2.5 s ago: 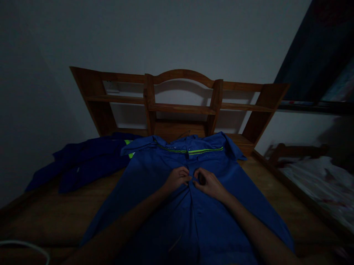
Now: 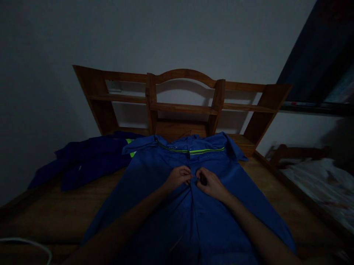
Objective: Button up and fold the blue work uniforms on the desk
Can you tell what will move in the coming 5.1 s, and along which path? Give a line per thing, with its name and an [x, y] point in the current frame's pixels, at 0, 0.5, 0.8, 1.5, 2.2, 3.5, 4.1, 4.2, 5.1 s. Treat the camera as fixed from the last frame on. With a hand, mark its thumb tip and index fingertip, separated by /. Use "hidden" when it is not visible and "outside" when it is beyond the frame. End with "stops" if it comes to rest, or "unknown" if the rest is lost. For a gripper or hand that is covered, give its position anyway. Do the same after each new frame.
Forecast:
blue short-sleeved work shirt with thin neon stripe: [191, 188] [191, 188] [191, 187] [190, 195] [194, 206] [192, 201] stops
left hand: [195, 177]/[192, 174] [194, 176]/[191, 174] [193, 175]/[190, 173] [176, 233]/[169, 211] [196, 243]/[200, 240] [194, 223]/[197, 221] [196, 220]/[195, 217] [195, 221]/[195, 217] [203, 224]/[194, 211]
right hand: [200, 182]/[198, 178] [198, 183]/[198, 178] [198, 179]/[199, 176] [207, 235]/[203, 224] [209, 227]/[204, 218] [203, 225]/[201, 220] [201, 225]/[201, 220] [201, 226]/[201, 220] [205, 220]/[204, 221]

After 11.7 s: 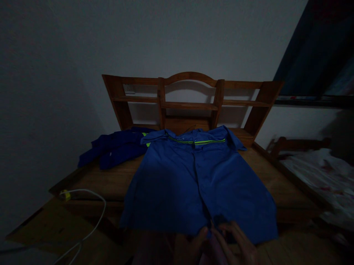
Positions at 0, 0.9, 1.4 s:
left hand: [205, 229]/[203, 228] [204, 229]/[206, 238] [206, 234]/[207, 244]
right hand: [217, 239]/[216, 232] [214, 234]/[208, 226] [214, 232]/[209, 227]

